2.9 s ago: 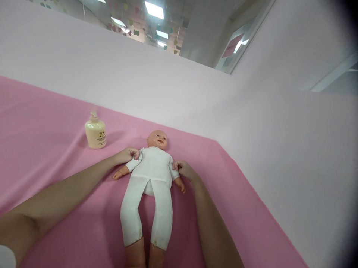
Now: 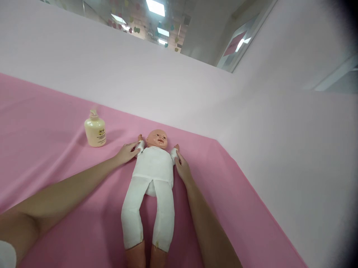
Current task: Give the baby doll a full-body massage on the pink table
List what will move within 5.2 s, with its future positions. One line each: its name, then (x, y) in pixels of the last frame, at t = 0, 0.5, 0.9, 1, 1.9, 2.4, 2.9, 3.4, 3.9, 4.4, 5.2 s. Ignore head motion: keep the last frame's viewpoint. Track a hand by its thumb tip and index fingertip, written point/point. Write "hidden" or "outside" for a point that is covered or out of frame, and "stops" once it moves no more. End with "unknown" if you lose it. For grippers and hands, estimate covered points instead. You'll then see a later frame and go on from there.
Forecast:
left hand: (140, 149)/(141, 143) (140, 148)/(138, 136) (139, 153)/(142, 140) (138, 155)/(143, 145) (130, 162)/(137, 159) (134, 164)/(135, 161) (139, 153)/(141, 148) (139, 148)/(136, 141) (140, 148)/(140, 143) (140, 149)/(141, 151) (138, 155)/(141, 149)
right hand: (175, 157)/(176, 150) (176, 159)/(180, 146) (177, 161)/(178, 159) (177, 162)/(179, 162) (177, 168)/(177, 167) (177, 171)/(171, 166) unknown

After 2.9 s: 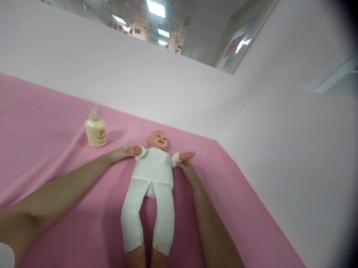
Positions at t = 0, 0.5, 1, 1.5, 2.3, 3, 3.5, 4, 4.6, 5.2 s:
left hand: (139, 154)/(141, 149) (139, 149)/(136, 142) (140, 149)/(140, 144) (140, 150)/(141, 152) (138, 156)/(141, 150) (137, 160)/(137, 157) (134, 161)/(142, 155) (141, 149)/(141, 149) (138, 149)/(136, 145) (138, 149)/(140, 143)

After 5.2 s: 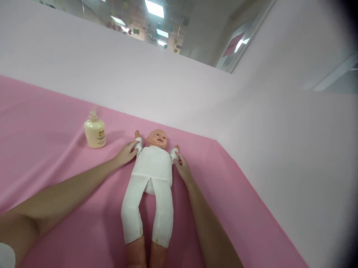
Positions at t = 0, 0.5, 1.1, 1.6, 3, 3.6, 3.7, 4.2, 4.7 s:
left hand: (137, 148)/(140, 142) (138, 150)/(140, 142) (138, 153)/(142, 143) (138, 153)/(137, 154) (140, 151)/(143, 149) (138, 147)/(133, 133) (138, 147)/(133, 133) (141, 150)/(138, 138) (140, 151)/(139, 139)
right hand: (175, 159)/(175, 151) (174, 159)/(175, 152) (177, 162)/(180, 156) (177, 165)/(179, 163) (175, 160)/(174, 156) (177, 155)/(191, 149) (177, 155)/(191, 150) (172, 158)/(182, 149) unknown

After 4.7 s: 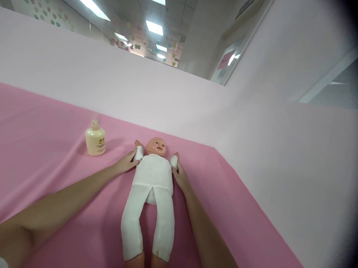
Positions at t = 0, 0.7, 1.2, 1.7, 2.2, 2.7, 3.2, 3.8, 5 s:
left hand: (140, 160)/(139, 147) (140, 160)/(139, 149) (141, 159)/(141, 147) (140, 167)/(137, 164) (137, 170)/(131, 168) (137, 170)/(134, 167) (140, 155)/(141, 155) (139, 155)/(138, 151) (138, 163)/(136, 159)

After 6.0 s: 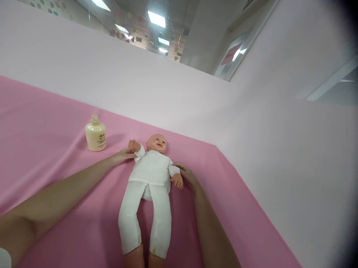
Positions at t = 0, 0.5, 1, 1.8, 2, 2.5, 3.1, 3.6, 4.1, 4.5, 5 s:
left hand: (139, 156)/(141, 152) (139, 150)/(135, 142) (140, 153)/(141, 148) (138, 160)/(142, 152) (135, 164)/(138, 159) (136, 164)/(141, 162) (139, 152)/(140, 151) (133, 142)/(133, 145) (133, 143)/(132, 144) (139, 152)/(137, 146) (139, 147)/(137, 147)
right hand: (175, 169)/(172, 166) (175, 162)/(174, 166) (175, 162)/(177, 160) (175, 166)/(176, 159) (175, 167)/(178, 166) (173, 171)/(173, 170) (181, 162)/(175, 160) (188, 164)/(186, 164) (184, 175)/(181, 174) (171, 190)/(158, 198) unknown

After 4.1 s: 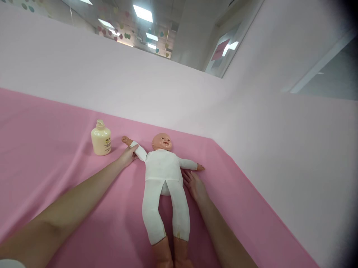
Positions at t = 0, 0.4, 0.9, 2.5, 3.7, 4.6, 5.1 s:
left hand: (139, 144)/(138, 145) (146, 152)/(143, 146) (146, 148)/(143, 148) (153, 156)/(152, 154) (154, 160)/(155, 153) (150, 151)/(147, 150) (146, 149)/(143, 146)
right hand: (190, 170)/(187, 169) (182, 184)/(171, 193) unknown

